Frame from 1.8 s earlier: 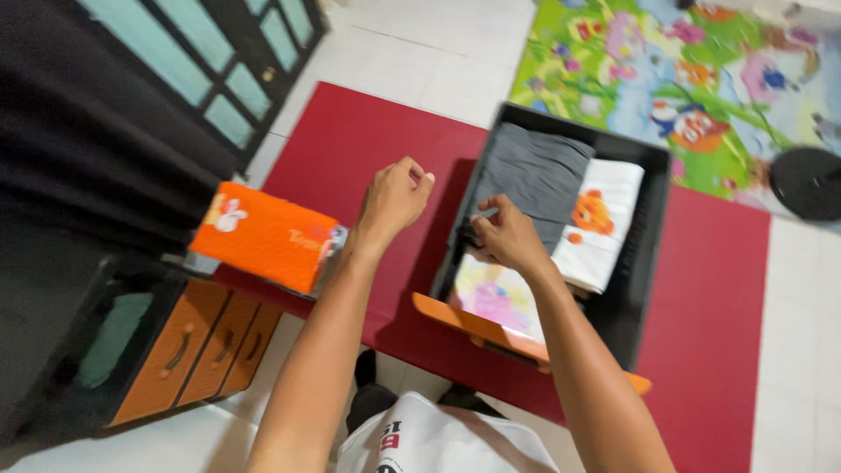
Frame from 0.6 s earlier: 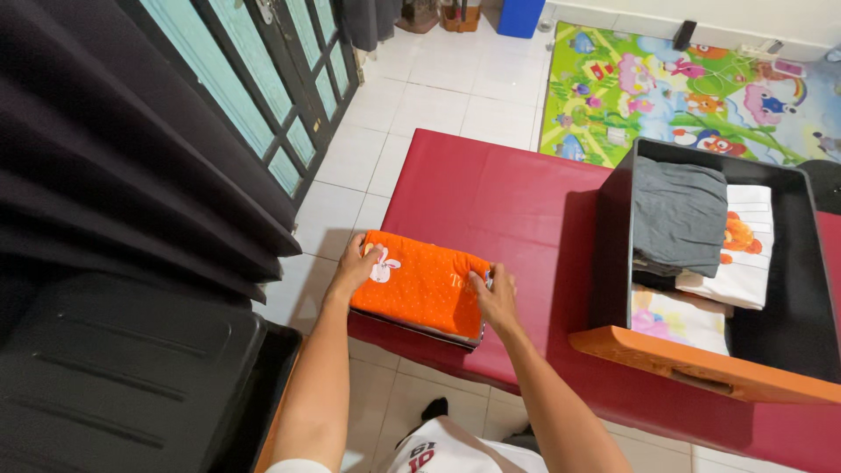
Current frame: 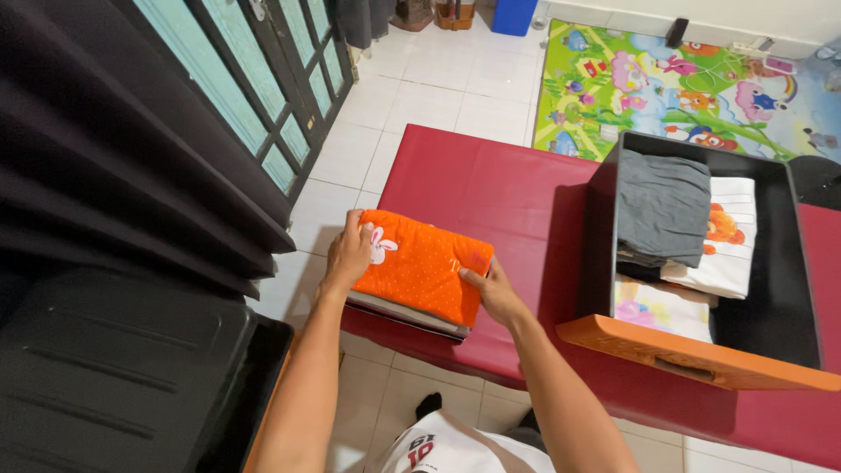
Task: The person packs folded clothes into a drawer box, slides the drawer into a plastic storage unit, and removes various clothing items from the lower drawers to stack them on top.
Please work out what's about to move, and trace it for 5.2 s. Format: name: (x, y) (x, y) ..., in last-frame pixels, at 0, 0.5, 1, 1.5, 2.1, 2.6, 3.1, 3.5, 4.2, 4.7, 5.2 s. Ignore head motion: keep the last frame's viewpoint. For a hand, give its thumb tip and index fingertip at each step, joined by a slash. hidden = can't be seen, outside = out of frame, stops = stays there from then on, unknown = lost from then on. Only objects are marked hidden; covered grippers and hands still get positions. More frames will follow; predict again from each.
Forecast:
orange folded garment with bunny print: (422, 268) (580, 237) (661, 302) (636, 321) (661, 319) stops
gray and white wide-striped folded garment: hidden (412, 281) (412, 281) (412, 281) (412, 281) (412, 281) (412, 281) (412, 281) (400, 288) (427, 276) (641, 283)
left hand: (368, 224)/(362, 213) (489, 181)/(480, 169) (564, 270)/(554, 246) (554, 302)/(542, 272) (577, 349)/(605, 303) (606, 286)/(607, 261) (436, 228)/(421, 206) (385, 247)/(358, 235) (380, 258)/(367, 248) (405, 251)/(392, 222) (584, 277)/(552, 208)
right hand: (462, 270)/(465, 250) (608, 246)/(610, 221) (675, 314)/(670, 289) (643, 335)/(663, 324) (618, 358)/(629, 303) (631, 282)/(637, 256) (508, 247)/(518, 217) (458, 274)/(489, 249) (441, 292)/(467, 281) (479, 272)/(495, 261) (670, 273)/(682, 271)

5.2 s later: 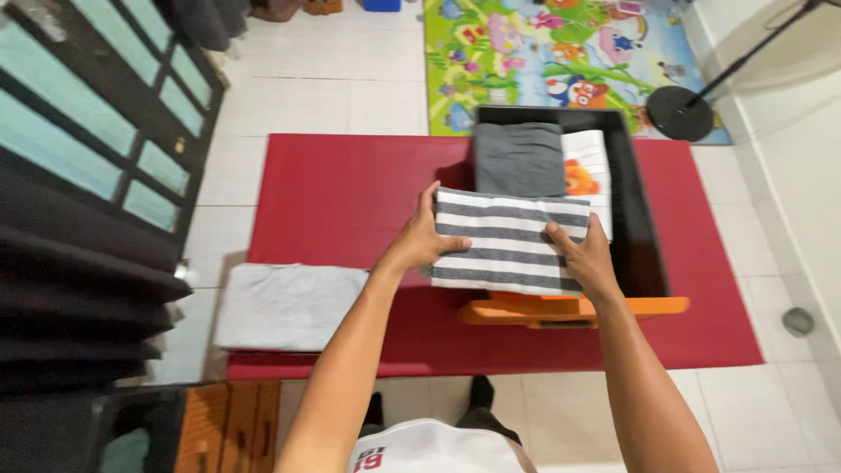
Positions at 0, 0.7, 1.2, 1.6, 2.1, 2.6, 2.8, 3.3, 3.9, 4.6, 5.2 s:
gray and white wide-striped folded garment: (509, 242) (560, 247) (557, 267) stops
light gray folded garment: (292, 307) (292, 307) (292, 307) (292, 307) (292, 307) (292, 307) (292, 307) (297, 314) (284, 316) (310, 305) (459, 236)
left hand: (474, 245)/(435, 180) (498, 261)/(482, 209) (502, 296)/(515, 236) (503, 292)/(517, 235) (495, 213)/(497, 186) (305, 258)/(291, 236) (281, 276)/(260, 260) (284, 277)/(270, 264) (274, 291)/(267, 260) (284, 291)/(287, 280) (405, 216)/(405, 199)
right hand: (550, 226)/(563, 221) (565, 259)/(601, 216) (545, 295)/(535, 236) (543, 294)/(534, 237) (528, 228)/(527, 192) (396, 262)/(404, 229) (383, 281)/(400, 253) (381, 295)/(394, 277) (379, 307)/(382, 288) (381, 309)/(384, 293) (530, 237)/(529, 212)

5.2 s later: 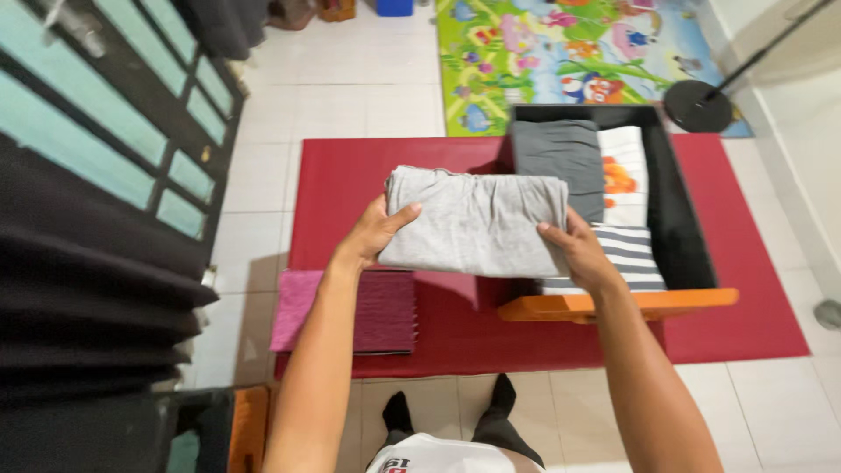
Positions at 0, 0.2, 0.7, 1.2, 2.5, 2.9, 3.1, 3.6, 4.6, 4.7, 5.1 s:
light gray folded garment: (476, 223) (562, 223) (566, 253) (556, 257) (600, 277) (600, 277) (600, 277) (600, 277) (600, 277) (600, 277) hidden
pink folded garment: (344, 311) (344, 311) (344, 311) (344, 311) (344, 311) (344, 311) (344, 311) (323, 322) (500, 235) (543, 239) (573, 261)
left hand: (419, 208)/(417, 193) (503, 213)/(497, 191) (502, 248)/(478, 225) (522, 305)/(528, 233) (339, 243)/(335, 224) (291, 290)/(284, 268) (293, 298)/(286, 275) (285, 301)/(286, 296) (435, 223)/(435, 206) (477, 226)/(476, 210) (498, 252)/(490, 229)
right hand: (541, 227)/(540, 203) (617, 228)/(614, 208) (611, 260)/(613, 236) (579, 288)/(556, 230) (428, 256)/(426, 225) (388, 292)/(389, 277) (387, 301)/(392, 284) (385, 315)/(388, 303) (561, 237)/(560, 215) (601, 240)/(599, 219) (613, 266)/(614, 248)

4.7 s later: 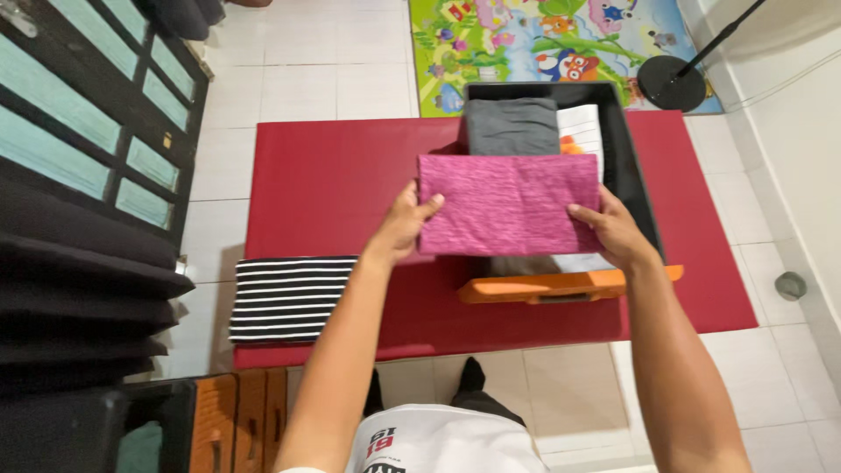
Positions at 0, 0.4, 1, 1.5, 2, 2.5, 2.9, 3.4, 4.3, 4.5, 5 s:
pink folded garment: (509, 205) (543, 228) (539, 232) (540, 243) (540, 243) (540, 243) (540, 243) (540, 243) (540, 243) (540, 243) hidden
black folded garment with thin white stripes: (300, 300) (300, 300) (300, 300) (300, 300) (300, 300) (300, 300) (301, 308) (314, 307) (403, 232) (483, 214) (524, 233)
left hand: (443, 197)/(443, 180) (468, 224)/(460, 201) (490, 266)/(505, 214) (473, 265)/(501, 221) (433, 196)/(439, 171) (250, 264)/(241, 248) (251, 294)/(230, 284) (275, 296)/(248, 291) (334, 220)/(320, 192) (415, 201)/(395, 165) (451, 238)/(461, 193)
right hand: (570, 206)/(568, 184) (585, 234)/(586, 216) (548, 275)/(537, 214) (540, 276)/(524, 220) (511, 205)/(507, 168) (378, 259)/(384, 229) (366, 293)/(386, 274) (356, 295)/(370, 289) (472, 214)/(483, 202) (548, 196)/(558, 182) (576, 216)/(587, 203)

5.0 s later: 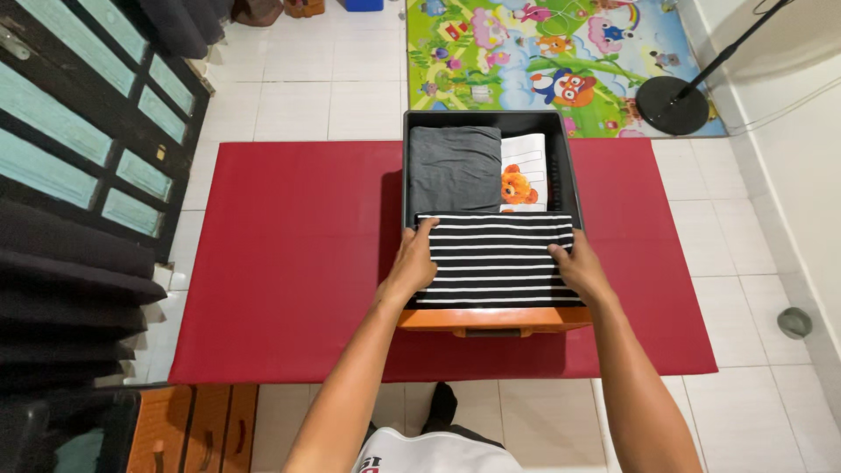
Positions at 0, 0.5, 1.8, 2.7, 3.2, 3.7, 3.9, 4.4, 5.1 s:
black folded garment with thin white stripes: (495, 260) (482, 257) (482, 257) (497, 245) (472, 260) (369, 320) (324, 375) outside outside
black plastic drawer with orange front: (491, 221) (491, 221) (491, 221) (504, 213) (474, 228) (344, 293) (282, 362) outside outside
left hand: (423, 263)/(434, 219) (474, 256)/(466, 223) (449, 212)/(440, 185) (423, 183)/(411, 189) (385, 206)/(369, 193) (235, 328)/(204, 321) (170, 438)/(132, 437) outside outside
right hand: (551, 243)/(564, 229) (485, 254)/(502, 218) (513, 226)/(529, 200) (568, 191)/(579, 195) (535, 194)/(545, 191) (394, 215)/(401, 205) (324, 257)/(330, 242) (220, 399)/(219, 376) (192, 417)/(191, 396)

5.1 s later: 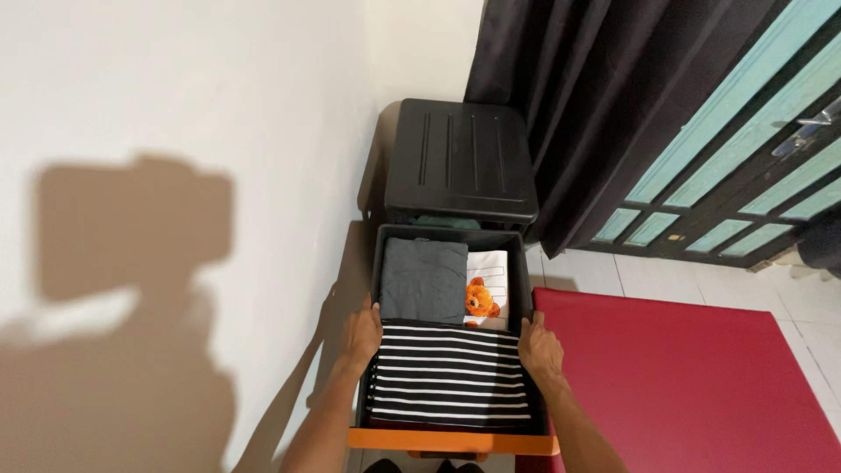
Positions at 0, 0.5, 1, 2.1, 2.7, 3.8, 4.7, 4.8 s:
black folded garment with thin white stripes: (451, 376) (449, 365) (449, 357) (445, 298) (445, 286) (448, 243) (451, 240) (452, 237)
black plastic drawer with orange front: (452, 336) (452, 328) (452, 321) (447, 277) (447, 268) (448, 250) stops
left hand: (376, 302)/(368, 292) (379, 296)/(373, 284) (382, 289)/(376, 275) (382, 238)/(374, 231) (380, 238)/(375, 232) (382, 216)/(370, 210) (383, 247)/(363, 263) (379, 239)/(372, 247)
right hand: (526, 320)/(535, 317) (522, 312)/(533, 309) (523, 305)/(533, 303) (510, 252)/(521, 256) (513, 252)/(521, 254) (513, 231)/(523, 239) (547, 262)/(545, 277) (550, 257)/(540, 269)

